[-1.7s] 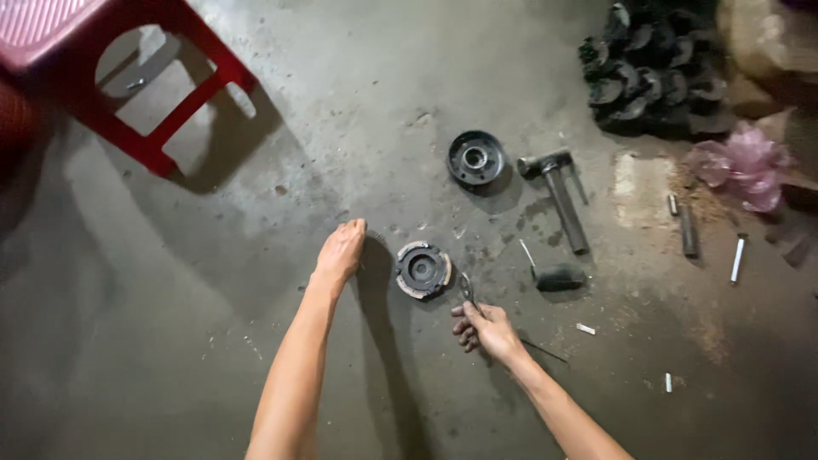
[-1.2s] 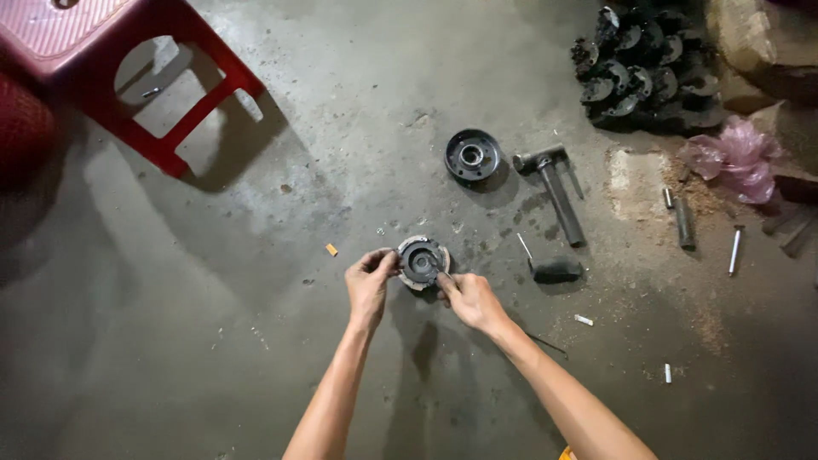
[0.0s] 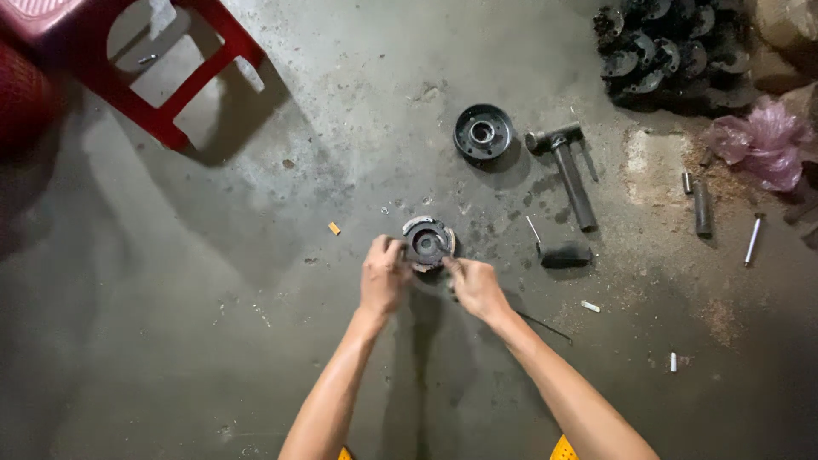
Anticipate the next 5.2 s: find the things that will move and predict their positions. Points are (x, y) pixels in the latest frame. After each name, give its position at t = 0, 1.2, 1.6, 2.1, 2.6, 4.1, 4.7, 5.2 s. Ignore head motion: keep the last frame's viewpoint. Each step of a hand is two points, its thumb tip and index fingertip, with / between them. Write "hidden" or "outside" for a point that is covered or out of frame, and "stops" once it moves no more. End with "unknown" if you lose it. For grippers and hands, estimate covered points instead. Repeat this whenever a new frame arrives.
metal pliers: (450, 263) (463, 286) (465, 285) (462, 288) (459, 290) (462, 292) (474, 304) (467, 286)
left hand: (409, 264)/(405, 248) (438, 275)/(437, 209) (364, 268)/(359, 266) (389, 270)/(379, 268) (403, 267)/(405, 262) (438, 280)/(434, 267) (429, 283)/(438, 274) (428, 284)/(439, 277)
right hand: (451, 261)/(452, 288) (458, 290)/(462, 303) (456, 292)/(462, 305) (455, 294)/(460, 307) (451, 296)/(456, 312) (457, 298)/(462, 313) (466, 291)/(471, 307) (456, 292)/(474, 292)

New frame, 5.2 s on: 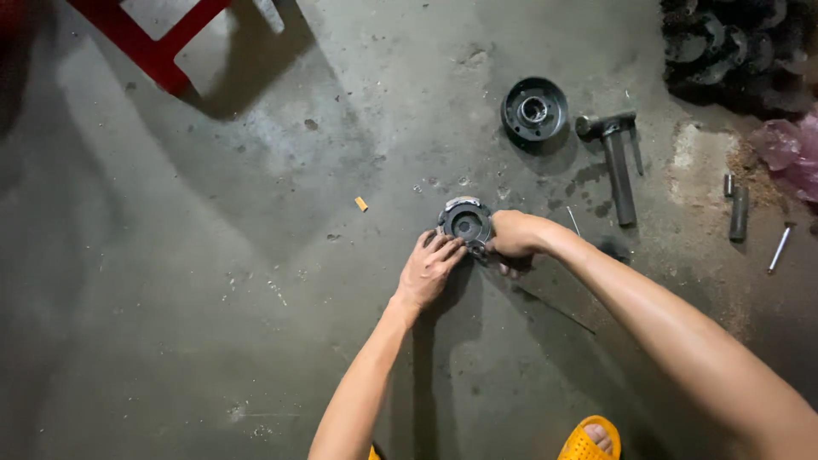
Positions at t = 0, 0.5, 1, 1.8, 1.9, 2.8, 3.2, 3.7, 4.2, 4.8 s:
round centrifugal clutch shoe assembly: (465, 225) (464, 225) (466, 224) (467, 224) (467, 226) (467, 227) (467, 225) (463, 224) (462, 223) (452, 204)
metal pliers: (495, 259) (492, 264) (493, 265) (494, 266) (494, 266) (494, 272) (496, 268) (489, 261) (487, 263) (492, 236)
left hand: (454, 256)/(466, 249) (456, 258)/(465, 251) (456, 256)/(469, 249) (458, 258)/(469, 251) (456, 258)/(468, 251) (458, 257)/(468, 254) (454, 254)/(468, 251) (456, 257)/(463, 252) (453, 256)/(463, 252) (428, 247)/(446, 230)
right hand: (485, 266)/(500, 266) (486, 252)/(499, 252) (488, 259)/(502, 263) (497, 255)/(505, 261) (496, 253)/(500, 259) (497, 273)/(501, 275) (490, 266)/(500, 272) (486, 248)/(491, 247) (486, 252)/(491, 254) (490, 226)/(500, 231)

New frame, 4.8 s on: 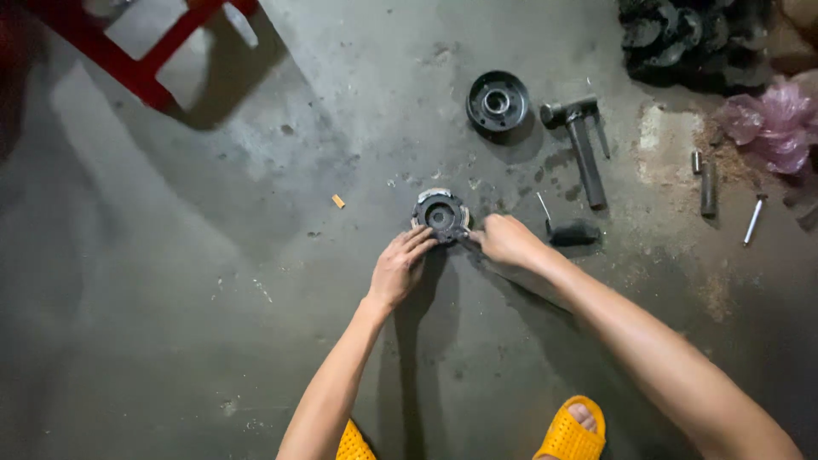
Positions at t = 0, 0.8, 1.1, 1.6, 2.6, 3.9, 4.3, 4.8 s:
metal pliers: (481, 245) (483, 262) (476, 263) (449, 241) (440, 235) (491, 268) (479, 268) (474, 254)
left hand: (420, 258)/(435, 240) (384, 190)/(383, 184) (384, 192)/(379, 186) (381, 194)/(379, 193) (423, 220)/(423, 217) (446, 256)/(450, 192) (451, 262)/(459, 193) (365, 212)/(361, 209)
right hand: (477, 235)/(489, 240) (467, 266)/(475, 252) (464, 270)/(464, 277) (444, 238)/(441, 260) (437, 233)/(441, 266) (487, 274)/(487, 283) (475, 275)/(475, 285) (468, 261)/(470, 273)

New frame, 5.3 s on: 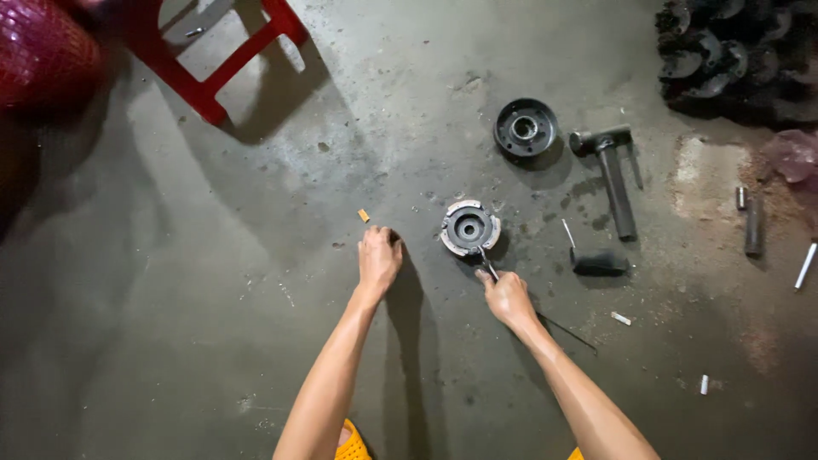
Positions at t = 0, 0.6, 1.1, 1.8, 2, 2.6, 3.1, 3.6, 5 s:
metal pliers: (492, 271) (489, 273) (488, 274) (490, 272) (498, 283) (502, 276) (502, 279) (498, 275) (508, 245)
left hand: (401, 244)/(393, 242) (452, 242)/(454, 237) (468, 247)/(465, 246) (468, 261)/(471, 244) (468, 263)/(470, 249) (458, 263)/(469, 257) (459, 264)/(468, 260) (460, 263)/(468, 258) (414, 214)/(410, 207)
right hand: (483, 276)/(486, 289) (480, 278)/(482, 289) (483, 280)/(484, 292) (483, 276)/(487, 294) (493, 290)/(500, 289) (480, 278)/(496, 284) (492, 266)/(508, 267) (488, 275)/(505, 277) (494, 246)/(497, 245)

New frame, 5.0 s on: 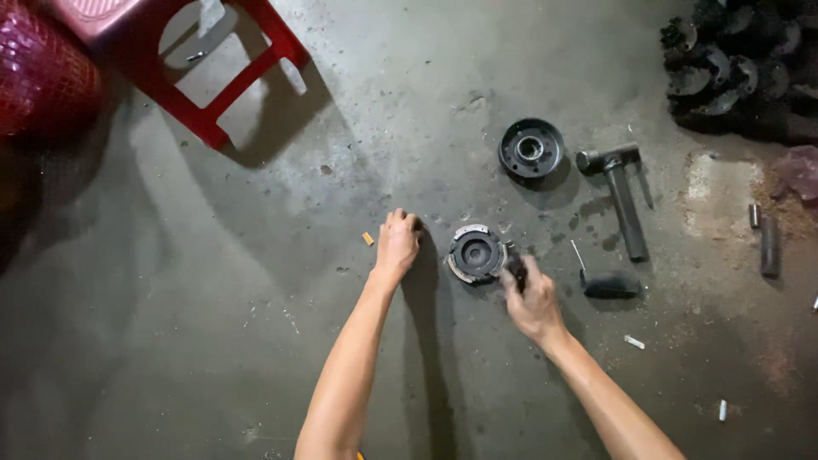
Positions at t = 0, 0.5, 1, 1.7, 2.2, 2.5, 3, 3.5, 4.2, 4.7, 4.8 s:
metal pliers: (519, 271) (482, 269) (467, 270) (472, 276) (554, 285) (532, 297) (501, 296) (499, 292) (495, 291) stops
left hand: (419, 235)/(415, 227) (434, 240)/(432, 233) (447, 249)/(446, 244) (456, 259)/(454, 260) (496, 265)/(452, 218) (465, 285)/(482, 228) (473, 284)/(479, 219) (406, 243)/(406, 235) (420, 260)/(417, 255) (443, 259)/(446, 251) (448, 260)/(453, 254)
right hand: (504, 272)/(507, 271) (481, 262)/(479, 288) (464, 269)/(468, 293) (475, 271)/(475, 300) (553, 279)/(545, 286) (527, 301)/(527, 314) (495, 302)/(501, 320) (492, 296)/(496, 313) (487, 297)/(490, 313) stops

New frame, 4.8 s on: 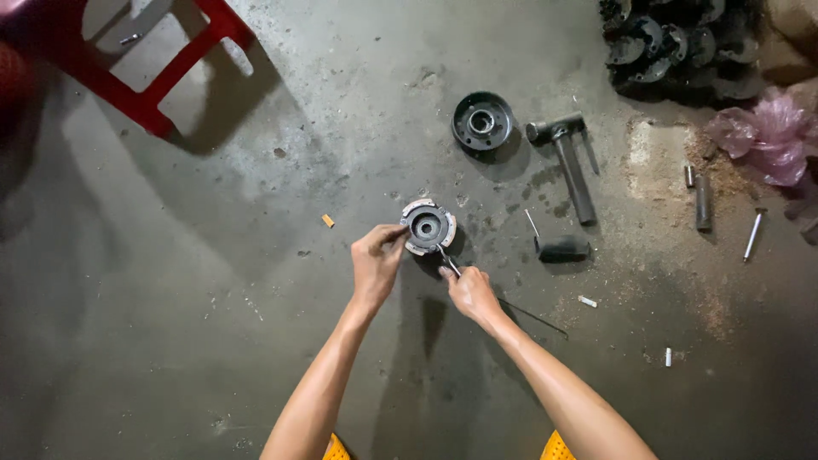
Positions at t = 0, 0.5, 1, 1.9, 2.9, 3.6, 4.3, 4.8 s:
metal pliers: (454, 268) (452, 268) (453, 270) (461, 270) (454, 265) (461, 270) (463, 252) (454, 263)
left hand: (405, 237)/(409, 230) (422, 238)/(426, 239) (428, 245)/(422, 241) (431, 255)/(430, 244) (422, 263)/(431, 258) (422, 266)/(432, 260) (414, 255)/(416, 254) (416, 264)/(422, 255)
right hand: (448, 273)/(452, 286) (444, 273)/(449, 290) (449, 274)/(453, 287) (456, 279)/(464, 281) (449, 273)/(465, 277) (453, 260)/(470, 261) (462, 254)/(468, 260) (455, 271)/(461, 275)

